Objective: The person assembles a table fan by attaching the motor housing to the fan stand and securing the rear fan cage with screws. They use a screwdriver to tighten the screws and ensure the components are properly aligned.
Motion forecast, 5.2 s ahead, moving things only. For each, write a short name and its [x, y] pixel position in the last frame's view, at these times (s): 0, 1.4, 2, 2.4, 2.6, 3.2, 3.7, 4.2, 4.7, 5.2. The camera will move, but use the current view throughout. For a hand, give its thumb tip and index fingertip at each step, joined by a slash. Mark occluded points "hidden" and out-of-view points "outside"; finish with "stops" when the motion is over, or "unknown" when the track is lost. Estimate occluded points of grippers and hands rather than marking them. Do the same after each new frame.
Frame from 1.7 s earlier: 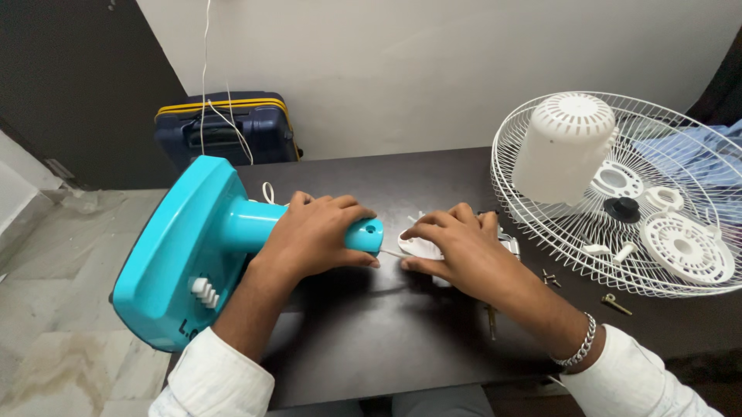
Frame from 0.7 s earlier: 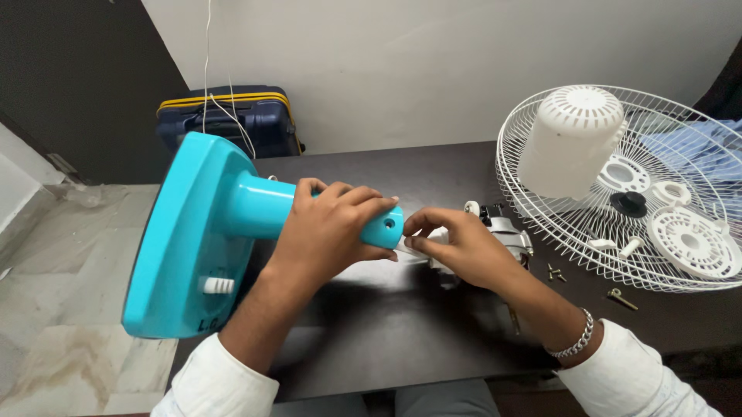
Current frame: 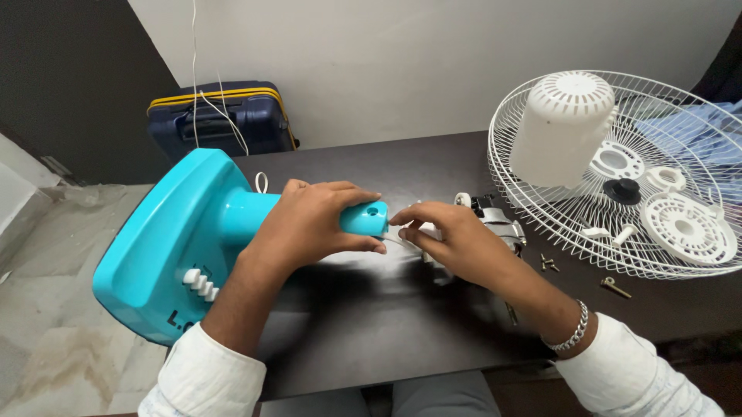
metal fan motor with shaft: [492, 234] [443, 237] stops
yellow screwdriver: hidden [523, 276] [518, 271] [522, 263] [529, 259] [530, 262] [530, 251] stops
left hand: [381, 255]/[374, 197] [413, 282]/[417, 202] [423, 273]/[416, 223] [408, 262]/[401, 213] [413, 268]/[404, 201] [368, 186]/[353, 179] [368, 203]/[349, 207] [365, 200]/[348, 210] [366, 198]/[352, 208] [365, 194]/[357, 197]
right hand: [403, 236]/[395, 223] [527, 265]/[549, 258] [497, 279]/[516, 252] [507, 275]/[509, 261] [510, 267]/[517, 255] [509, 269]/[515, 258] stops

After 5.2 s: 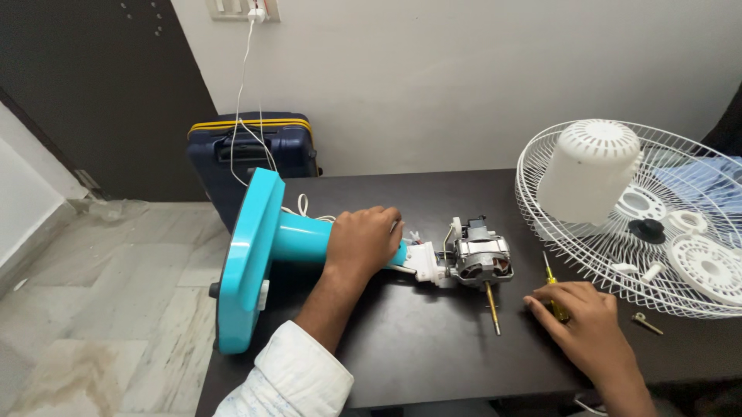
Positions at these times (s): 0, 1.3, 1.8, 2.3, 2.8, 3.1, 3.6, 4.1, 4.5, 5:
round white slotted motor cover plate: [711, 269] [711, 269] [711, 269] [711, 269] [711, 269] [711, 269] [711, 269] [711, 269] [702, 267] [707, 243]
left hand: [400, 222]/[392, 225] [404, 224]/[394, 226] [449, 254]/[438, 229] [445, 293]/[433, 244] [451, 280]/[436, 241] [447, 285]/[438, 239] [446, 299]/[441, 228] [453, 254]/[436, 225] [451, 248]/[434, 227] [448, 241]/[433, 230]
right hand: [532, 308]/[536, 298] [530, 307]/[535, 298] [530, 311]/[534, 303] [531, 311]/[528, 298] [527, 314]/[525, 299] [523, 317]/[519, 296] [527, 320]/[531, 299] [620, 265]/[643, 249] [682, 283]/[704, 235] [708, 259]/[718, 248]

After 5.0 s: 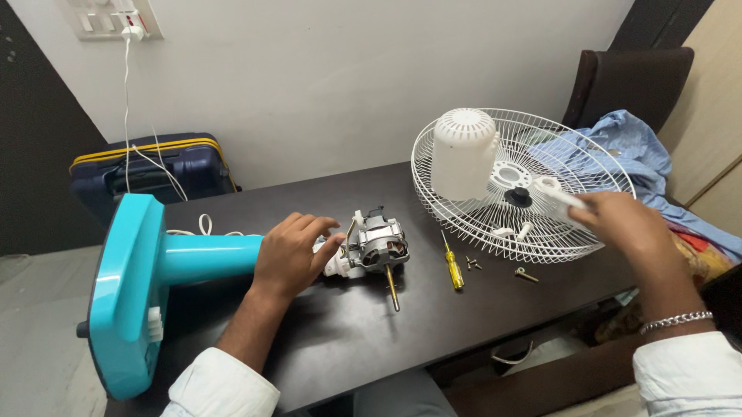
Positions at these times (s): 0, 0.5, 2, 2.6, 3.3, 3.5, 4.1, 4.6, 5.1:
round white slotted motor cover plate: [565, 200] [541, 190] [402, 287] [390, 281] [383, 256] [383, 255] [383, 245] [384, 245] [389, 249]
left hand: [346, 235]/[334, 227] [353, 243]/[348, 237] [365, 282]/[349, 221] [360, 285]/[352, 230] [353, 272]/[347, 228] [354, 269]/[347, 228] [366, 299]/[344, 197] [387, 292]/[374, 210] [389, 293]/[380, 212]
right hand: [567, 213]/[575, 203] [570, 189]/[565, 186] [429, 278]/[425, 261] [416, 266]/[409, 256] [391, 282]/[383, 211] [379, 268]/[378, 218] [384, 259]/[386, 214] [379, 269]/[387, 215] [387, 272]/[394, 222]

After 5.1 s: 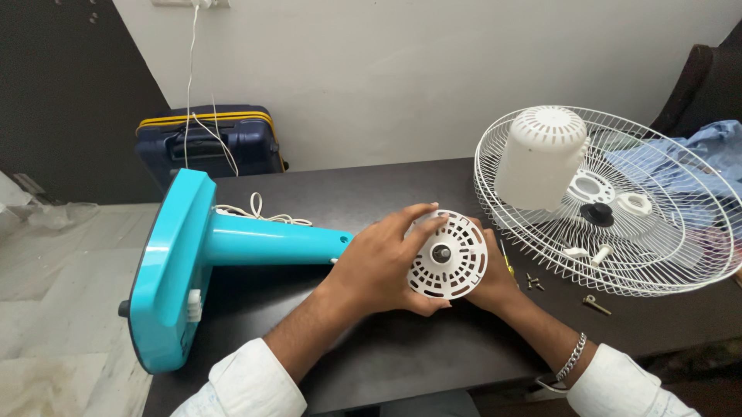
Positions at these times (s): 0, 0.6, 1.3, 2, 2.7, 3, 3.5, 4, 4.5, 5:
left hand: [442, 305]/[443, 215] [446, 309]/[445, 221] [442, 315]/[440, 225] [444, 314]/[439, 222] [444, 313]/[439, 221] [442, 313]/[427, 213] stops

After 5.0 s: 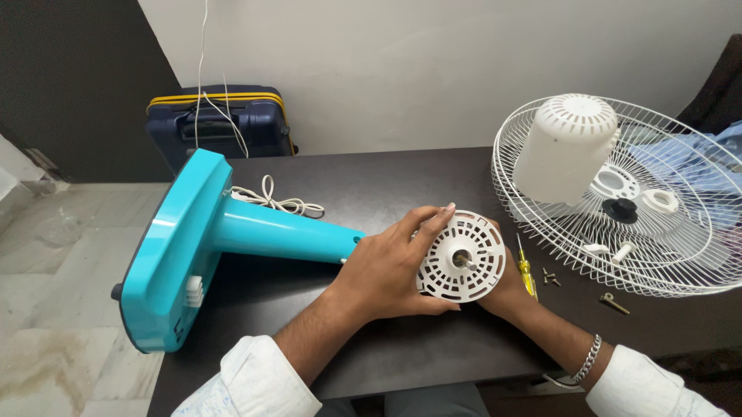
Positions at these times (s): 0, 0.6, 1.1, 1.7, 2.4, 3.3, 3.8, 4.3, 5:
left hand: [454, 310]/[450, 205] [455, 310]/[449, 207] [455, 310]/[448, 207] [455, 309]/[450, 206] [456, 308]/[452, 205] [454, 308]/[452, 204] [452, 313]/[455, 208] [453, 312]/[451, 205] [458, 325]/[450, 208]

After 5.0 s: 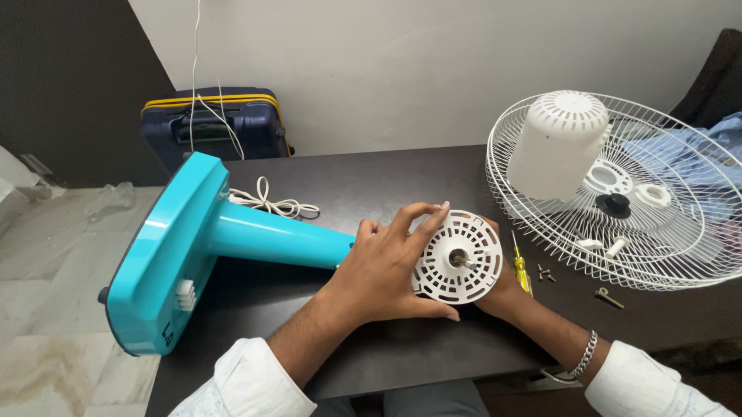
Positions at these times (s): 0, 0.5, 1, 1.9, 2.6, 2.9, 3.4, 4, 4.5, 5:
metal fan motor with shaft: [457, 258] [457, 263] [458, 258] [457, 255] [459, 260] [457, 260] [451, 236] [453, 257] stops
round white slotted motor cover plate: [457, 257] [456, 261] [457, 258] [456, 256] [456, 256] [456, 255] [452, 239] [453, 255] stops
left hand: [453, 325]/[443, 207] [456, 314]/[453, 219] [455, 318]/[450, 216] [454, 315]/[447, 214] [449, 311]/[455, 216] [445, 309]/[460, 216] [452, 300]/[436, 192] [450, 309]/[456, 200] stops

